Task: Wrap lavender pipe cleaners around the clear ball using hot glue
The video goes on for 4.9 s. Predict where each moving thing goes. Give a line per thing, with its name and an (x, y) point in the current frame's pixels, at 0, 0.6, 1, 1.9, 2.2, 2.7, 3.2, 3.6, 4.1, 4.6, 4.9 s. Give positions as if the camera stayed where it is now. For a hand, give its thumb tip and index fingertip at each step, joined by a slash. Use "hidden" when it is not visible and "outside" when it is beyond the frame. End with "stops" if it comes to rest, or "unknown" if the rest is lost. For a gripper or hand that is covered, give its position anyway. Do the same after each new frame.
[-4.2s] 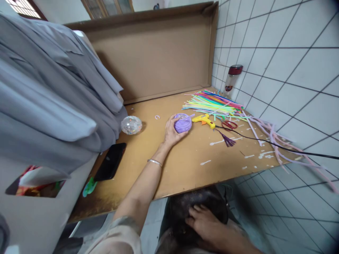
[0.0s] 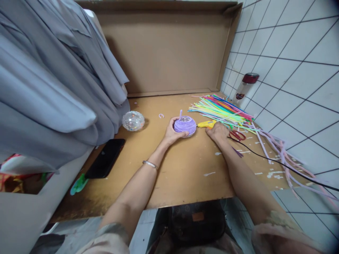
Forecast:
yellow hot glue gun: (209, 125) (206, 113) (203, 114) (204, 113) (205, 113) (205, 114) (205, 114) (205, 114) (211, 113) (210, 125) (218, 128)
left hand: (189, 134)/(180, 119) (189, 136)/(182, 119) (191, 138)/(185, 120) (190, 139)/(186, 120) (191, 139)/(186, 120) (191, 139)/(187, 120) (191, 139)/(186, 121) (191, 139)/(187, 121) (191, 139)/(186, 121) (191, 137)/(187, 119) (193, 139)/(190, 121)
right hand: (207, 128)/(215, 126) (207, 119)/(211, 113) (206, 121)/(209, 115) (207, 120)/(209, 115) (207, 119)/(209, 114) (208, 119)/(210, 115) (206, 117)/(210, 114) (207, 117)/(210, 114) (207, 119)/(213, 118) (207, 125)/(215, 121) (192, 122)/(192, 114)

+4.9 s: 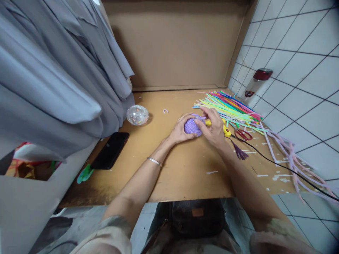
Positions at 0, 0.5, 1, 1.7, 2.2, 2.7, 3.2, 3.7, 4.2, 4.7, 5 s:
left hand: (197, 136)/(195, 118) (197, 137)/(195, 118) (196, 137)/(195, 119) (196, 137)/(194, 118) (198, 137)/(194, 119) (198, 135)/(194, 119) (193, 124)/(193, 118) (193, 122)/(192, 118) (191, 121)/(190, 117) (188, 121)/(188, 117) (185, 121)/(185, 116)
right hand: (197, 119)/(198, 111) (201, 115)/(203, 118) (199, 117)/(202, 121) (197, 120)/(200, 123) (197, 122)/(200, 124) (196, 122)/(199, 125) (196, 123)/(197, 125) (195, 123)/(197, 126) (193, 130)/(197, 121) (197, 127)/(202, 122) (194, 127)/(199, 123)

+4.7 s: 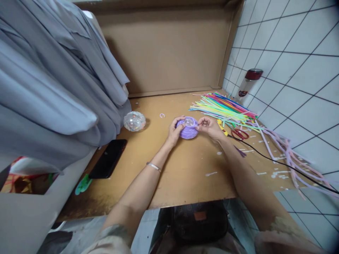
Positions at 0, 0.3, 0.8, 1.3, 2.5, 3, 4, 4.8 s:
right hand: (193, 129)/(198, 124) (191, 130)/(196, 125) (191, 130)/(192, 122) (189, 131)/(188, 120) (189, 130)/(188, 120) (186, 131)/(188, 121) (182, 135)/(189, 121) (181, 134)/(189, 121)

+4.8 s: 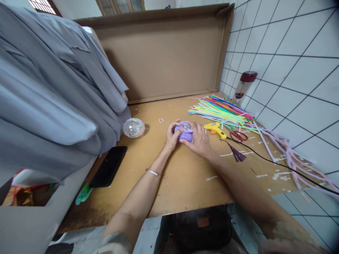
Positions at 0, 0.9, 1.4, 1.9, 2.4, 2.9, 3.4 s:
right hand: (180, 139)/(187, 125) (180, 139)/(188, 124) (184, 135)/(188, 123) (189, 132)/(187, 130) stops

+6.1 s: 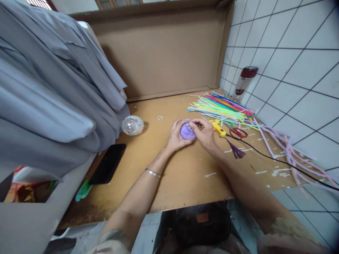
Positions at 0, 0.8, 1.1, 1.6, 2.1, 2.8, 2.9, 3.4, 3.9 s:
clear ball wrapped in lavender pipe cleaners: (188, 131) (186, 129) (186, 129) (186, 129) (181, 126) (184, 128) stops
yellow hot glue gun: (216, 126) (216, 126) (216, 126) (216, 126) (210, 125) (199, 114) stops
left hand: (194, 139)/(189, 123) (192, 137)/(186, 122) (191, 137)/(186, 122) (190, 136)/(184, 121) (186, 132)/(176, 119) (190, 136)/(181, 120) stops
right hand: (190, 123)/(190, 125) (189, 126)/(191, 128) (189, 126)/(190, 128) (197, 118)/(195, 122) (208, 128)/(218, 125) (203, 120)/(207, 114) stops

